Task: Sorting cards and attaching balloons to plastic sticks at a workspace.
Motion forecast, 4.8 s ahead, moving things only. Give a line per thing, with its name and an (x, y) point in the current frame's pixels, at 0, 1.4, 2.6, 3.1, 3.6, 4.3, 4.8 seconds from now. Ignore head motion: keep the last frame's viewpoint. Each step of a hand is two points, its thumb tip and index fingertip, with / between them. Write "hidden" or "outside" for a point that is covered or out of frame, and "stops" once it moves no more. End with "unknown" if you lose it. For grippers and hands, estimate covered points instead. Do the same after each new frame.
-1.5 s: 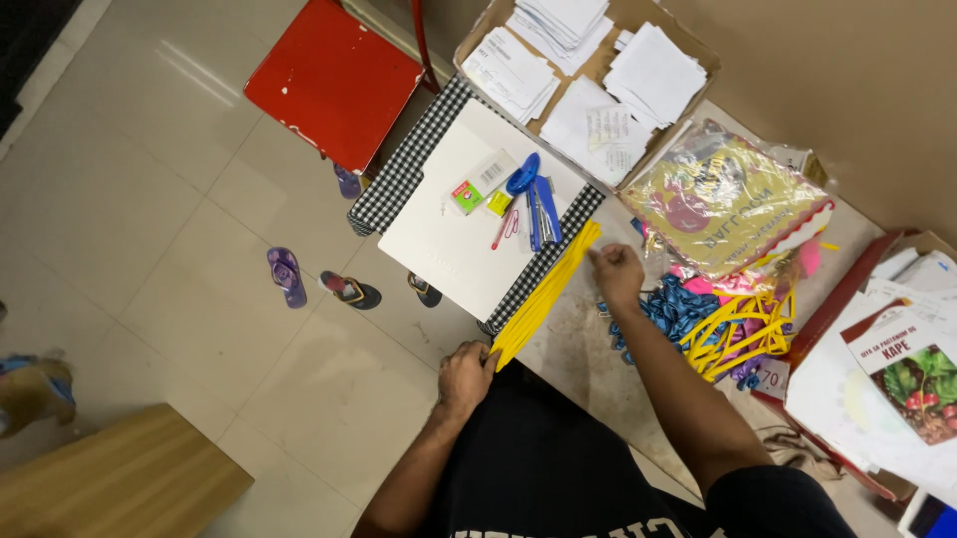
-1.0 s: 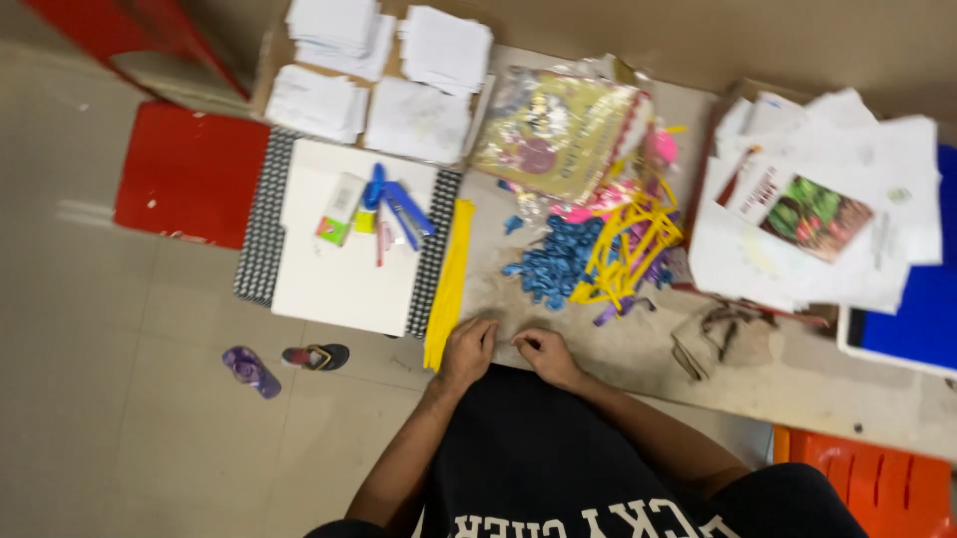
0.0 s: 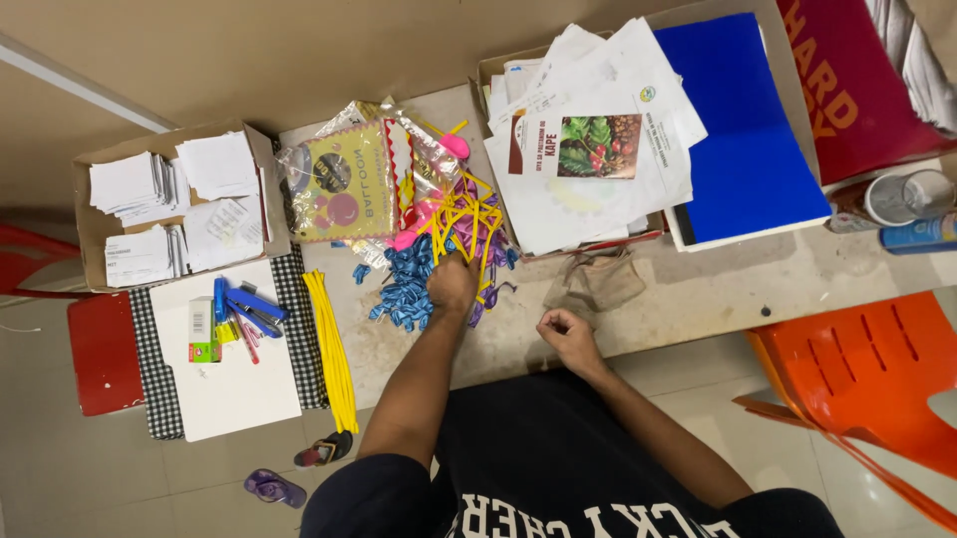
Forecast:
long yellow balloon: (456, 247) (508, 289) (353, 413) (337, 364) (347, 315) (354, 349) (349, 338)
left hand: (477, 260)/(461, 263) (496, 353)/(495, 348) (312, 391)/(314, 380) (307, 373)/(306, 365) (340, 388)/(352, 380) (335, 429)/(326, 424) (335, 421)/(331, 413)
right hand: (539, 326)/(541, 326) (516, 220)/(505, 224) (335, 368)/(321, 364) (324, 376)/(318, 373) (315, 271)/(310, 274) (345, 285)/(347, 278) (400, 343)/(394, 344)

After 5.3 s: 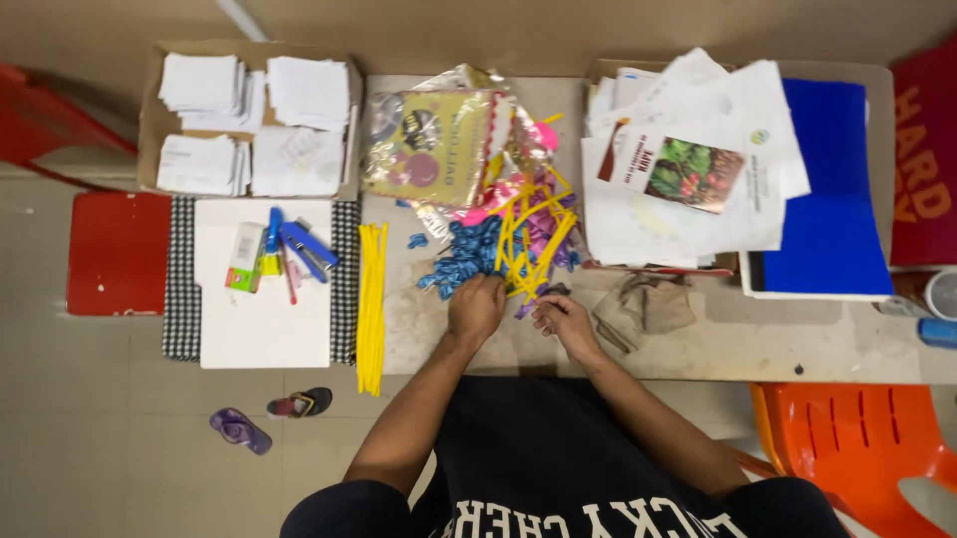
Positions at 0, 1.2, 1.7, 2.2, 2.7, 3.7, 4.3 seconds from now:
long yellow balloon: hidden (572, 288) (638, 258) (485, 282) (351, 324) hidden hidden
left hand: (502, 287)/(499, 288) (561, 339)/(557, 331) (570, 323)/(570, 316) (437, 363)/(435, 358) (338, 409)/(332, 405) (317, 404)/(320, 393) (422, 323)/(428, 318)
right hand: (542, 307)/(537, 305) (588, 253)/(578, 253) (711, 200)/(701, 197) (534, 206)/(529, 204) (367, 242)/(366, 240) (371, 288)/(366, 281) (466, 323)/(462, 320)

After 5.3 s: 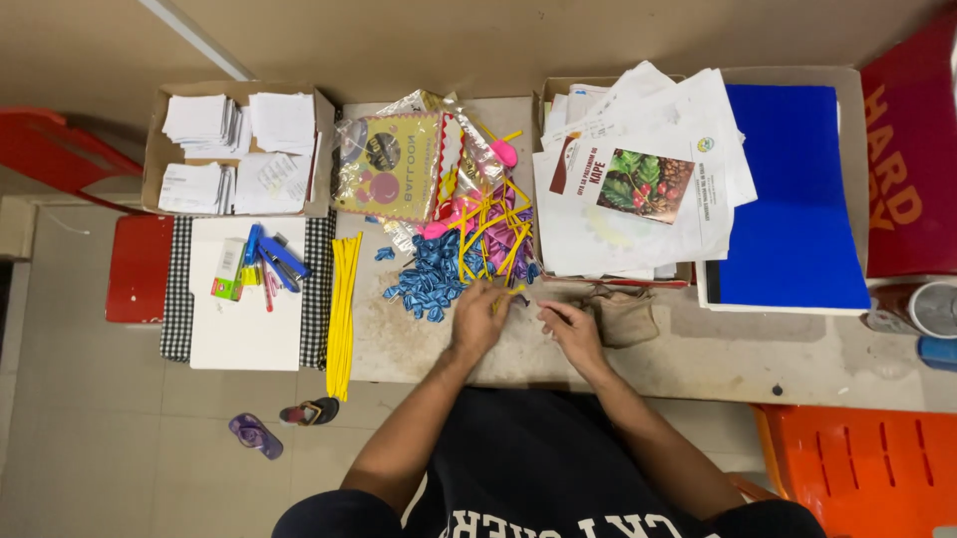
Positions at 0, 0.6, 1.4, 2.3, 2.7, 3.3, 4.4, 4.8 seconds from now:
long yellow balloon: (508, 290) (564, 298) (542, 331) (412, 318) (335, 295) (335, 296) hidden hidden
left hand: (509, 299)/(508, 291) (501, 298)/(491, 284) (489, 293)/(494, 289) (407, 387)/(410, 387) (346, 341)/(336, 311) (322, 354)/(331, 343) (315, 377)/(313, 368) (385, 331)/(388, 328)
right hand: (545, 313)/(538, 305) (627, 297)/(616, 295) (539, 294)/(524, 296) (407, 241)/(397, 237) (333, 286)/(322, 267) (342, 241)/(341, 236) (370, 306)/(366, 299) (428, 339)/(426, 335)

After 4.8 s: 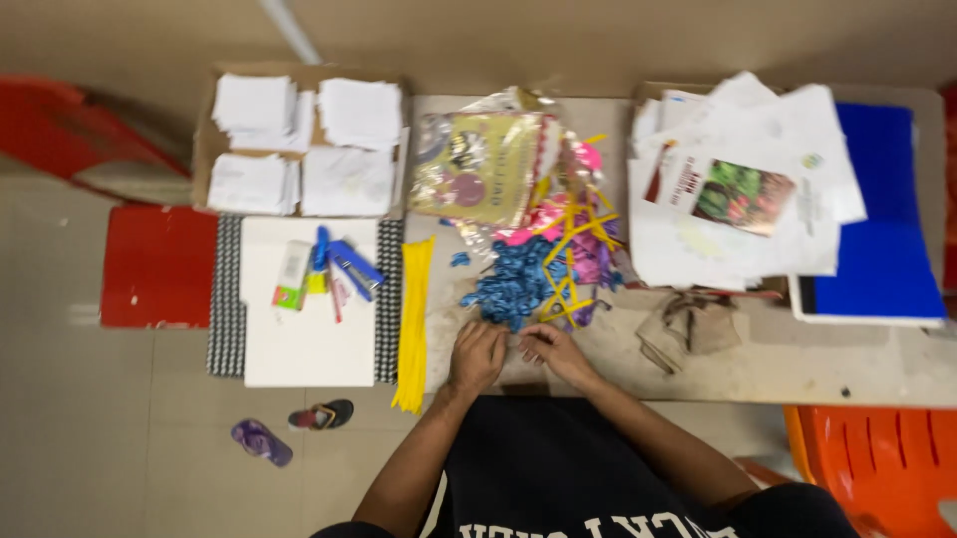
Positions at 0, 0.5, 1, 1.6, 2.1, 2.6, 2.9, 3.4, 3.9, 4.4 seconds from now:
long yellow balloon: hidden hidden (615, 309) (742, 291) (701, 311) (634, 297) (655, 254) (606, 279) (488, 295) (437, 314)
long yellow balloon: hidden hidden hidden hidden (601, 260) (644, 319) (640, 284) (576, 309) (488, 295) (437, 314)
left hand: (502, 335)/(504, 331) (564, 296)/(568, 287) (616, 315)/(615, 306) (582, 303)/(579, 290) (595, 274)/(592, 269) (646, 354)/(649, 345) (617, 355)/(619, 346) (541, 344)/(552, 327) (492, 342)/(499, 338) (422, 385)/(420, 374)
right hand: (527, 340)/(520, 335) (621, 334)/(611, 330) (634, 321)/(624, 307) (801, 290)/(787, 283) (701, 297)/(686, 293) (631, 263)/(604, 274) (663, 216)/(640, 224) (638, 201)/(620, 213) (484, 223)/(477, 236) (444, 258)/(443, 261)

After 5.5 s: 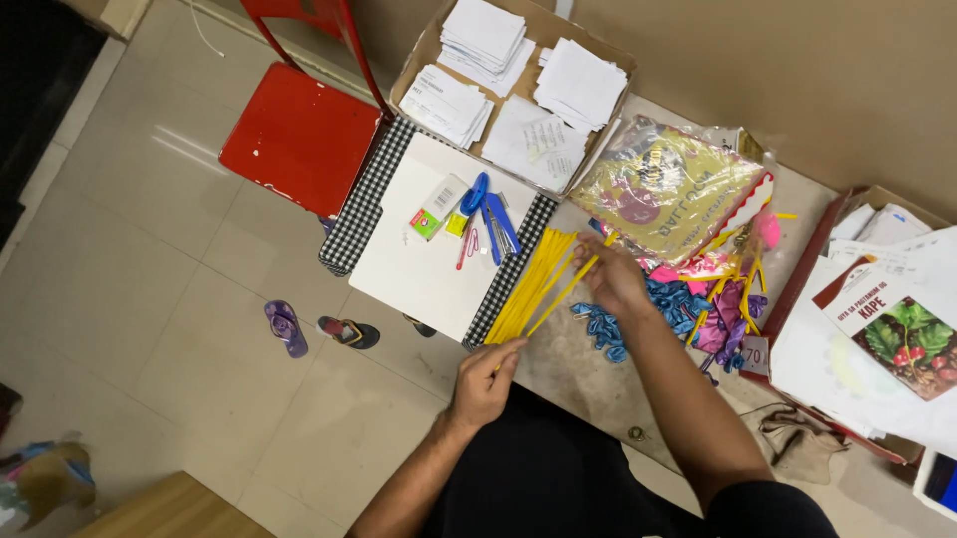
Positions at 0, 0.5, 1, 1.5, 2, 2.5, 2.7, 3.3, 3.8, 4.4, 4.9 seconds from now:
long yellow balloon: (568, 288) (528, 294) hidden hidden hidden hidden hidden hidden hidden hidden hidden
long yellow balloon: hidden hidden hidden hidden hidden (742, 271) (745, 267) (772, 349) (771, 414) (811, 425) (731, 375)
long yellow balloon: hidden hidden hidden hidden hidden hidden hidden hidden hidden (703, 300) (726, 407)
left hand: (513, 353)/(522, 339) (491, 351)/(487, 341) (491, 350)/(483, 334) (619, 426)/(632, 422) (659, 380)/(663, 376) (738, 295)/(736, 281) (730, 289)/(726, 281) (778, 420)/(776, 414) (713, 458)/(709, 453) (694, 319)/(684, 318) (708, 452)/(708, 446)
right hand: (590, 240)/(579, 236) (569, 222)/(565, 227) (568, 219)/(565, 222) (638, 376)/(632, 370) (709, 409)/(700, 401) (768, 420)/(757, 408) (776, 417)/(765, 407) (757, 370)/(731, 372) (850, 342)/(827, 339) (824, 409)/(805, 408) (744, 354)/(725, 351)

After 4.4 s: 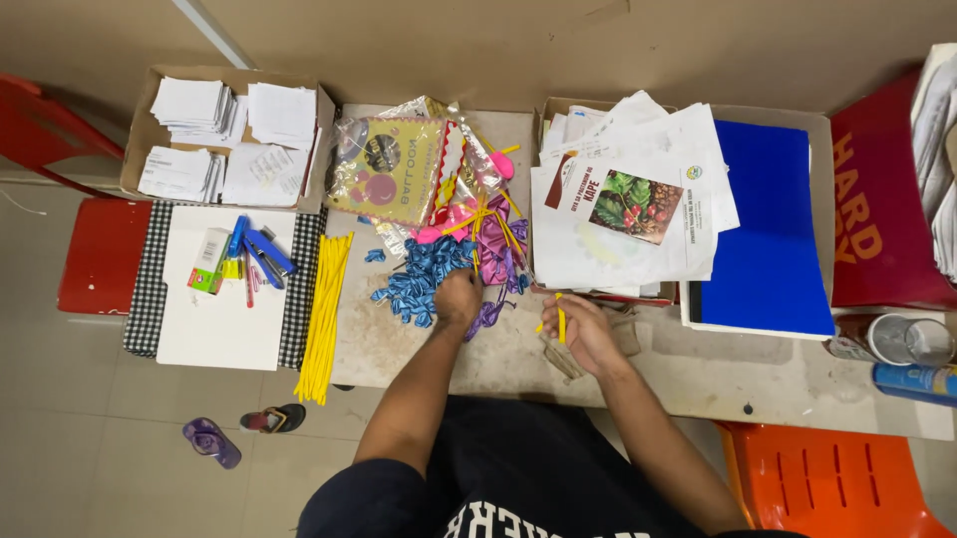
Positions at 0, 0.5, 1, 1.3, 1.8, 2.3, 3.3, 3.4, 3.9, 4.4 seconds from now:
long yellow balloon: (561, 318) (510, 309) (523, 297) (525, 303) (498, 281) (334, 296) hidden hidden hidden hidden
long yellow balloon: (476, 257) (509, 336) (515, 344) (525, 306) (498, 281) (334, 296) hidden hidden hidden hidden
left hand: (475, 276)/(470, 279) (500, 382)/(502, 377) (493, 431)/(494, 419) (517, 348)/(510, 303) (470, 335)/(481, 329) (306, 383)/(305, 375) (288, 399)/(291, 390) (302, 388)/(306, 378) (424, 310)/(423, 309) (476, 221)/(471, 216)
right hand: (563, 301)/(551, 306) (511, 286)/(497, 291) (541, 243)/(526, 250) (531, 290)/(513, 263) (531, 232)/(520, 225) (365, 202)/(363, 204) (360, 300)/(359, 276) (370, 333)/(361, 321) (478, 312)/(474, 305) (540, 326)/(533, 319)

